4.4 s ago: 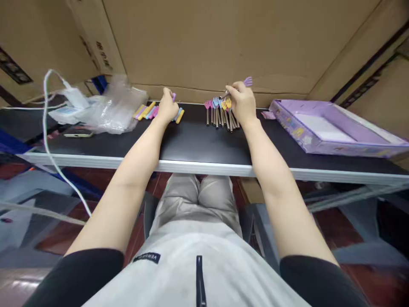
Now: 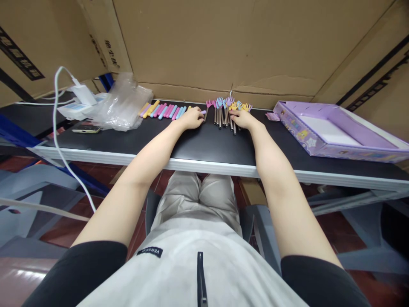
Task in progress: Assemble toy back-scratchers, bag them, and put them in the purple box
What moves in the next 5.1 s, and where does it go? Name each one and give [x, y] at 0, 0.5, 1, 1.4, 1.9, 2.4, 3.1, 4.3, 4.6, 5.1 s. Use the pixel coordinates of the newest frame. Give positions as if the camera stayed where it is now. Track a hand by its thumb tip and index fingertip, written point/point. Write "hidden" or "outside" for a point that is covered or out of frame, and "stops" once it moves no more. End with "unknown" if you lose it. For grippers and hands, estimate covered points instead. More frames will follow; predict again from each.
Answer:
purple toy claw on metal rod: [228, 104] [228, 104] [228, 104] [228, 104] [228, 104] [228, 103] [225, 98] [234, 112] [235, 112] [241, 112]
purple handle: [203, 113] [207, 112] [211, 116] [211, 116] [209, 115] [198, 114] [202, 114] [201, 115] [203, 114] [203, 112]
left hand: [201, 119]/[204, 119] [206, 121]/[210, 118] [211, 122]/[216, 118] [211, 124]/[217, 119] [209, 123]/[213, 118] [198, 121]/[200, 115] [198, 117]/[204, 117] [200, 118]/[205, 119] [202, 117]/[207, 111] [204, 114]/[208, 111]
right hand: [232, 118]/[226, 113] [231, 117]/[226, 113] [231, 117]/[226, 114] [231, 117]/[224, 114] [229, 115]/[222, 108] [229, 117]/[219, 116] [222, 114]/[212, 112] [225, 114]/[218, 112] stops

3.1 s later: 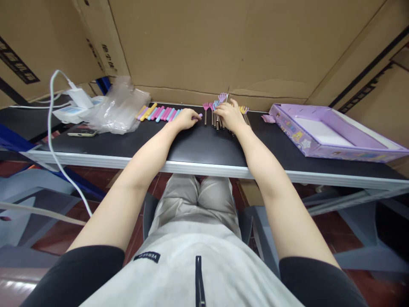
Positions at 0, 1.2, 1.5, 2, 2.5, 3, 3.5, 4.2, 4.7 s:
purple toy claw on metal rod: [221, 101] [230, 114] [232, 115] [237, 114] [238, 114] [238, 114] [235, 116] stops
left hand: [195, 120]/[201, 119] [197, 120]/[202, 122] [199, 119]/[204, 113] [201, 116]/[205, 113] [202, 114]/[206, 113] [201, 113]/[205, 112] [201, 112]/[204, 111] [195, 85]/[194, 103] [194, 83]/[191, 104]

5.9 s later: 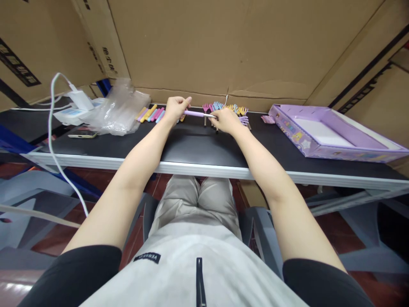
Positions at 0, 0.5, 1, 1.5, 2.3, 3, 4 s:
purple toy claw on metal rod: [229, 119] [216, 111] [216, 113] [215, 112] [210, 120] [207, 114] [221, 78]
purple handle: [194, 113] [186, 110] [184, 112] [185, 111] [196, 122] [192, 115] [190, 96]
left hand: [196, 95]/[187, 107] [187, 90]/[180, 104] [187, 84]/[185, 106] [187, 79]/[186, 103] [204, 117]/[197, 125] [200, 119]/[200, 119] [201, 95]/[196, 99]
right hand: [211, 118]/[209, 120] [213, 113]/[215, 116] [213, 115]/[216, 119] [212, 114]/[214, 119] [207, 121]/[209, 122] [210, 113]/[206, 114] [219, 56]/[213, 77]

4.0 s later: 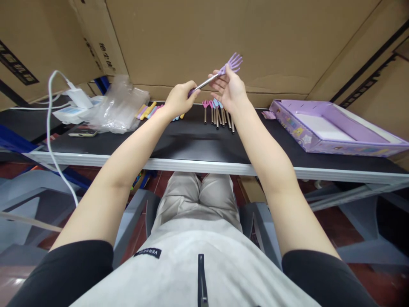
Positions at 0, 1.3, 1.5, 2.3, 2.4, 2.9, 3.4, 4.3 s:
purple toy claw on metal rod: [221, 72] [233, 98] [231, 99] [234, 104] [234, 104] [227, 100] [224, 97] [236, 101]
purple handle: [190, 92] [174, 106] [172, 106] [179, 108] [178, 107] [195, 108] [195, 108] [180, 104]
left hand: [201, 91]/[196, 95] [184, 107]/[182, 109] [181, 108]/[179, 110] [178, 111]/[178, 114] [178, 111]/[178, 115] [192, 111]/[191, 110] [193, 112]/[192, 111] [180, 107]/[180, 109]
right hand: [220, 49]/[213, 72] [261, 81]/[247, 91] [266, 83]/[250, 92] [268, 85]/[250, 94] [267, 86]/[251, 95] [239, 83]/[221, 90] [231, 86]/[215, 93] [279, 84]/[258, 84]

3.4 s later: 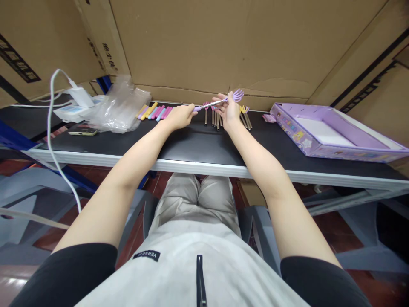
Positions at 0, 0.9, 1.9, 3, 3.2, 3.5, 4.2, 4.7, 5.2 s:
purple toy claw on metal rod: [225, 100] [237, 103] [223, 100] [218, 99] [227, 98] [234, 102] [220, 98] [217, 102] [231, 102]
purple handle: [196, 109] [181, 105] [179, 107] [176, 106] [170, 106] [165, 104] [185, 107] [184, 110] [201, 114]
left hand: [194, 113]/[193, 112] [181, 108]/[181, 110] [188, 97]/[183, 106] [181, 96]/[178, 107] [176, 96]/[172, 106] [173, 95]/[170, 104] [193, 101]/[187, 99] [192, 100]/[190, 109] [200, 116]/[197, 120]
right hand: [232, 89]/[216, 95] [280, 88]/[259, 87] [237, 86]/[219, 89] [236, 84]/[216, 90] [258, 88]/[239, 88] [277, 96]/[261, 93] [235, 84]/[214, 92] [224, 84]/[205, 99] [239, 82]/[223, 93]

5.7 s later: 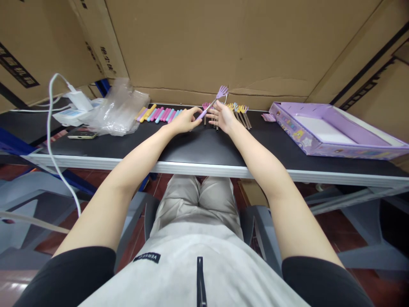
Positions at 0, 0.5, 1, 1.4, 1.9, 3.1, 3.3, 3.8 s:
purple toy claw on metal rod: [217, 97] [204, 108] [200, 108] [198, 110] [197, 109] [192, 109] stops
purple handle: [203, 114] [199, 126] [199, 127] [199, 128] [199, 128] [197, 128] [194, 128] [192, 128]
left hand: [200, 121]/[203, 116] [199, 124]/[202, 121] [199, 125]/[202, 122] [198, 123]/[201, 124] [200, 122]/[201, 122] [197, 125]/[198, 123] [194, 126]/[197, 124] [193, 124]/[195, 125]
right hand: [216, 94]/[206, 102] [208, 102]/[197, 112] [209, 105]/[198, 114] [208, 110]/[200, 114] [211, 111]/[203, 112] [203, 118]/[204, 119] [219, 106]/[218, 109] [236, 113]/[239, 114]

